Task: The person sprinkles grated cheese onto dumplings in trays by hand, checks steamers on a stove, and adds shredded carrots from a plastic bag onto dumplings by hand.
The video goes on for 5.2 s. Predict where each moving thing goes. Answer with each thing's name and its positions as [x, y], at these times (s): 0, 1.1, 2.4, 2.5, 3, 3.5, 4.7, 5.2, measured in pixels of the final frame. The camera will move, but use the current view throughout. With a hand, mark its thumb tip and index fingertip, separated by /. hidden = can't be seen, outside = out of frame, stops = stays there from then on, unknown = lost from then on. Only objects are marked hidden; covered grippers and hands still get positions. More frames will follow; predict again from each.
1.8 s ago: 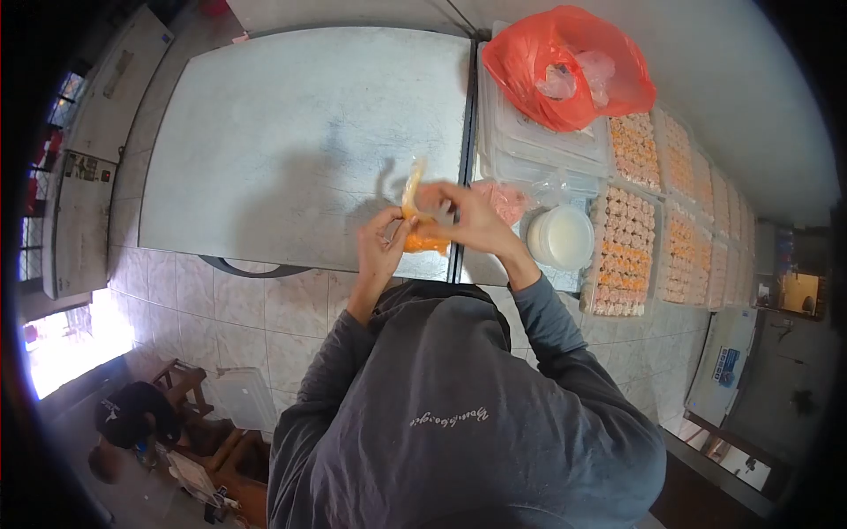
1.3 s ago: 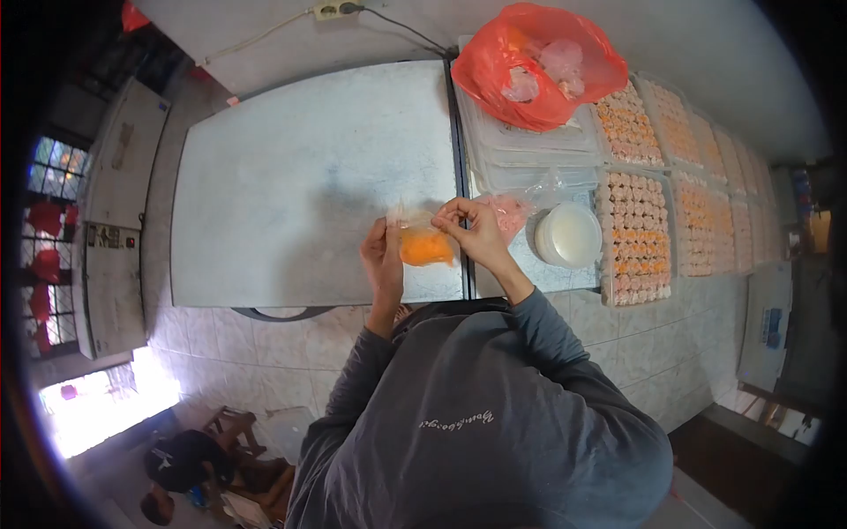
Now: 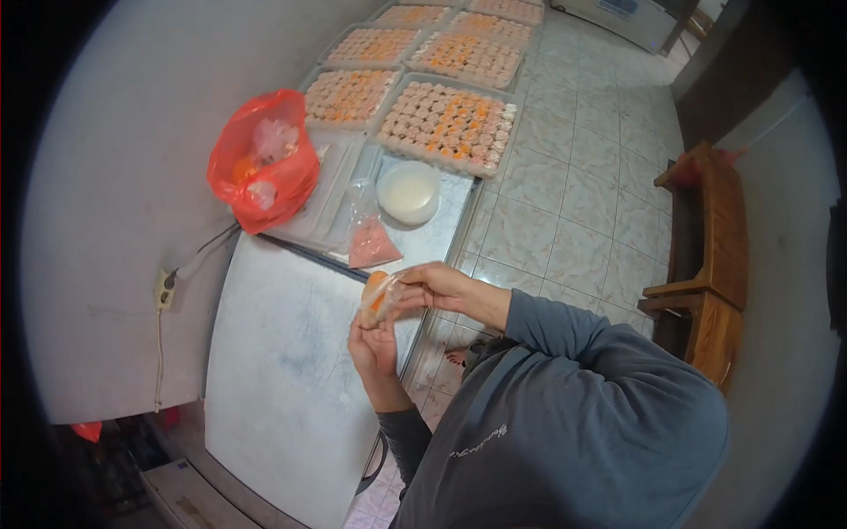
clear plastic bag of shredded carrots: [379, 295] [588, 78] [466, 16] [470, 23] [489, 34] [493, 28] [529, 19] [559, 16]
left hand: [357, 312]/[369, 295] [561, 74]/[566, 77] [469, 15]/[460, 22] [473, 20]/[463, 29] [487, 32]/[479, 40] [490, 25]/[482, 35] [537, 20]/[522, 24] [557, 14]/[549, 18]
right hand: [402, 273]/[392, 277] [606, 62]/[595, 61] outside outside [423, 7]/[426, 6] [420, 13]/[420, 14] outside outside

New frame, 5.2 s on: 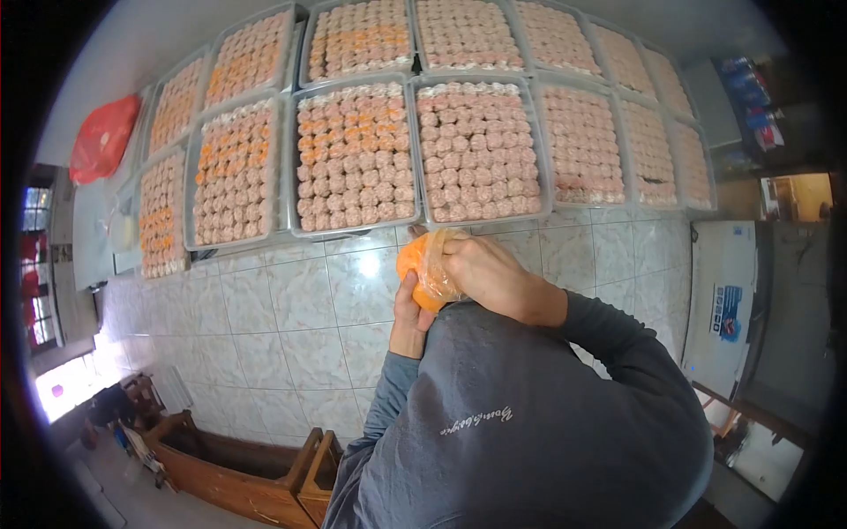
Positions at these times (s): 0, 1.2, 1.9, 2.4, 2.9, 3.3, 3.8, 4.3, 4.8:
clear plastic bag of shredded carrots: [427, 270] [378, 226] [390, 217] [389, 248] [434, 207] [423, 203] [403, 212] [395, 215] [394, 230]
left hand: [403, 267]/[425, 248] [340, 236]/[360, 214] [348, 221]/[372, 202] [354, 256]/[374, 233] [408, 199]/[430, 188] [386, 201]/[408, 188] [365, 212]/[389, 196] [357, 216]/[381, 198] [355, 232]/[378, 213]
right hand: [457, 274]/[448, 266] [427, 114]/[424, 114] [484, 104]/[480, 102] [451, 109]/[450, 110] [463, 195]/[455, 188] [448, 150]/[443, 146] [495, 127]/[495, 130] [484, 122]/[484, 121] [466, 125]/[469, 128]

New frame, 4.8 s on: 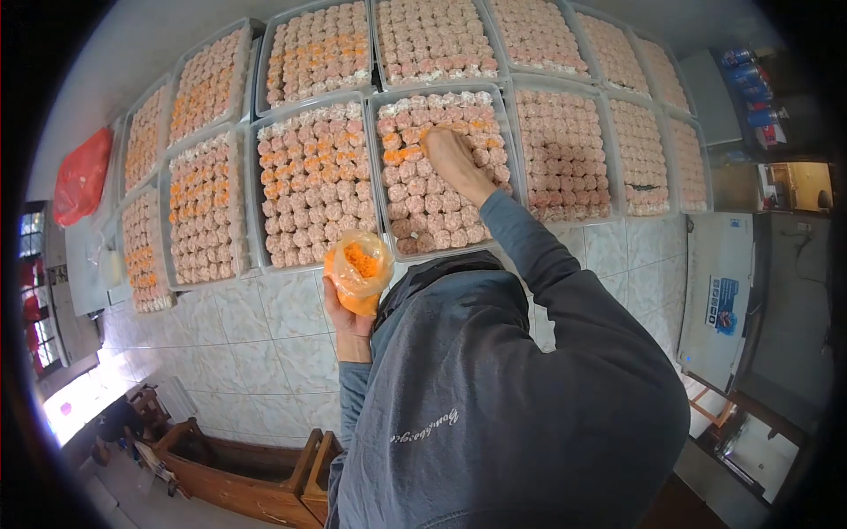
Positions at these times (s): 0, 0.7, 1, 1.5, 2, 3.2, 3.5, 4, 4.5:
clear plastic bag of shredded carrots: [357, 271] [373, 266] [366, 262] [372, 256] [413, 285] [384, 281] [380, 285] [389, 286] [437, 236]
left hand: [317, 278]/[341, 252] [332, 269]/[356, 245] [324, 266]/[350, 242] [330, 259]/[360, 237] [387, 279]/[407, 264] [348, 294]/[370, 268] [343, 298]/[367, 270] [352, 293]/[378, 269] [410, 227]/[431, 215]
right hand: [431, 145]/[435, 148] [405, 151]/[407, 153] [466, 130]/[465, 131] [499, 140]/[497, 140] [424, 294]/[418, 285] [497, 158]/[493, 153] [442, 161]/[443, 159] [428, 230]/[424, 228] [469, 221]/[464, 216]

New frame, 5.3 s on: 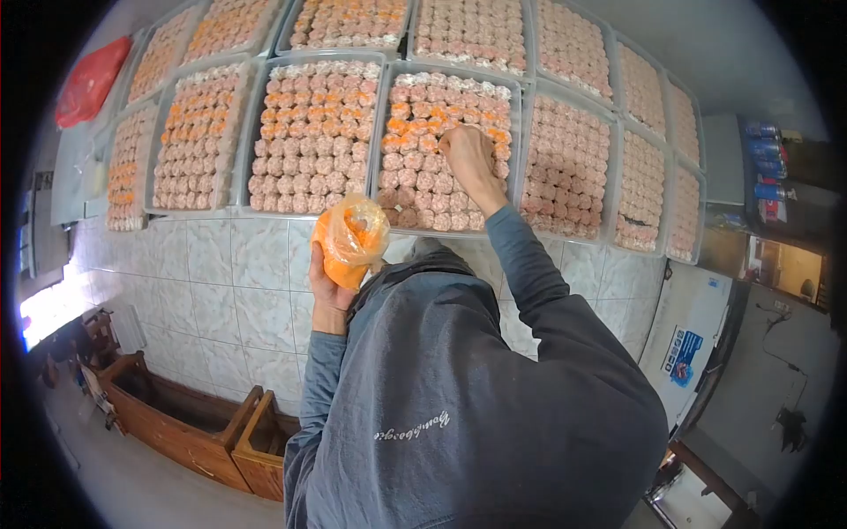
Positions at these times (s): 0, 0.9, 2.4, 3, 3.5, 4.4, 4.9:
clear plastic bag of shredded carrots: [351, 239] [318, 275] [262, 260] [239, 258] [237, 243] [252, 233] [238, 228]
left hand: [311, 242]/[339, 219] [281, 280]/[306, 254] [235, 258]/[259, 232] [207, 256]/[233, 238] [206, 230]/[237, 218] [237, 215]/[263, 209] [220, 222]/[243, 212]
right hand: [444, 145]/[447, 144] [409, 120]/[413, 120] [270, 259]/[267, 253] [255, 144]/[256, 151] [356, 143]/[357, 143] [252, 238]/[254, 234] [209, 231]/[206, 215]

